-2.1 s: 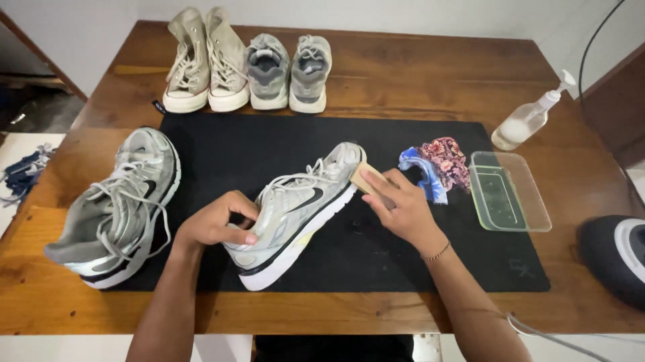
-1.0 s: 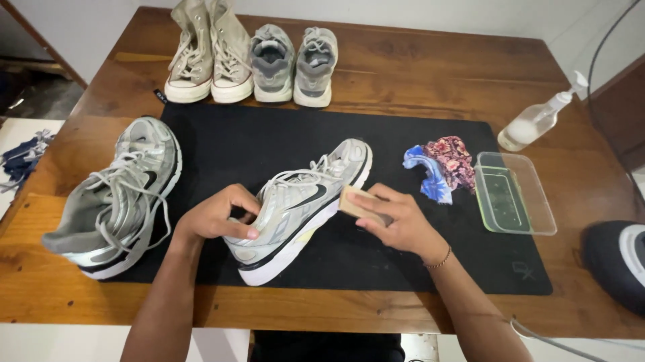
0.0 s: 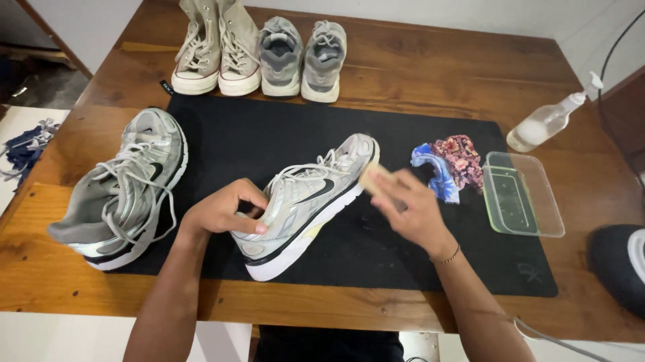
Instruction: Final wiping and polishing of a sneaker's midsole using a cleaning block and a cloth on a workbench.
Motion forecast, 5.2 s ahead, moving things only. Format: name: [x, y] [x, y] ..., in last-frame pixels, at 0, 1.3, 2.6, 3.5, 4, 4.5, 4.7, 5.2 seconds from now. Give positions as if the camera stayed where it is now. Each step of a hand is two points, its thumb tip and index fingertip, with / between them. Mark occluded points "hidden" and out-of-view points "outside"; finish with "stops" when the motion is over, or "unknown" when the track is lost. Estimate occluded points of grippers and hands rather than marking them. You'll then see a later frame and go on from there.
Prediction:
tan wooden cleaning block: [383, 187] [382, 188] [419, 182] [413, 197] stops
pink and blue patterned cloth: [448, 166] [448, 166] [448, 166] [445, 156] [388, 161] [371, 170] [349, 198] [352, 202]
left hand: [270, 230]/[278, 226] [272, 230]/[279, 227] [270, 234]/[249, 231] [267, 234]/[263, 232] [273, 231]/[262, 232] [274, 230]/[268, 230] stops
right hand: [374, 200]/[371, 181] [372, 201]/[370, 181] [406, 188]/[410, 156] [427, 177]/[435, 152] [390, 179]/[382, 165] [372, 193]/[364, 185] [333, 223]/[332, 215] [353, 218]/[351, 204]

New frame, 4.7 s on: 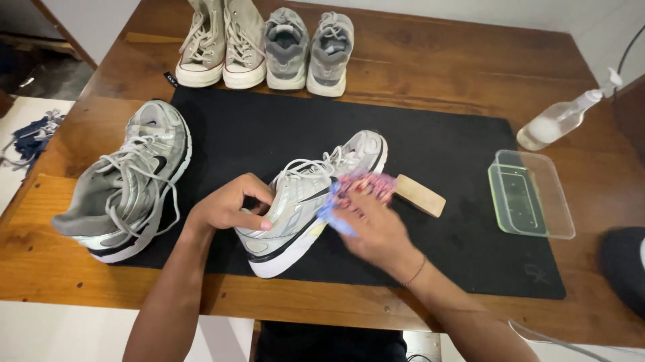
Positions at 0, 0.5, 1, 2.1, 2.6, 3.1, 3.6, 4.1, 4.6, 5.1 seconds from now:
grey Nike sneaker with black swoosh: [311, 200] [314, 198] [326, 189] [327, 192] [327, 190] [324, 190] stops
pink and blue patterned cloth: [354, 196] [356, 200] [305, 252] [343, 213] [296, 257] [354, 204] [341, 201] [326, 227] [326, 227] [294, 256]
left hand: [279, 228]/[273, 227] [279, 227]/[270, 227] [297, 221]/[298, 220] [294, 214]/[299, 218] [294, 214]/[273, 220] [296, 212]/[280, 223] [293, 213]/[270, 221] [290, 211]/[269, 220] [292, 212]/[274, 222] [292, 213]/[263, 212]
right hand: [337, 221]/[336, 212] [357, 216]/[355, 202] [306, 283]/[308, 282] [346, 232]/[343, 222] [294, 281]/[289, 283] [361, 210]/[351, 207] [354, 225]/[334, 202] [337, 258]/[323, 243] [315, 253]/[327, 238] [280, 284]/[275, 288]

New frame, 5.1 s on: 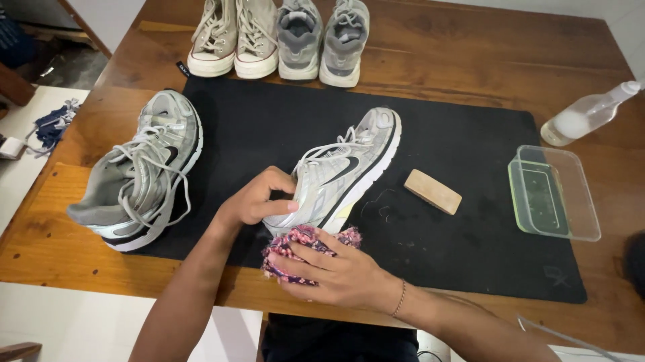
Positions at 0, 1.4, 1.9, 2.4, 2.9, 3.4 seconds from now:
grey Nike sneaker with black swoosh: [334, 182] [335, 183] [334, 188] [334, 196] [329, 202] [329, 202]
pink and blue patterned cloth: [305, 249] [381, 171] [412, 163] [371, 208] [390, 184] [431, 169]
left hand: [304, 206]/[274, 205] [307, 207]/[282, 214] [303, 218]/[277, 219] [304, 228]/[276, 225] [293, 228]/[276, 230] [292, 228]/[279, 231]
right hand: [290, 277]/[286, 281] [370, 199]/[361, 185] [414, 183]/[406, 169] [370, 235]/[360, 223] [384, 199]/[378, 195] [449, 179]/[437, 166]

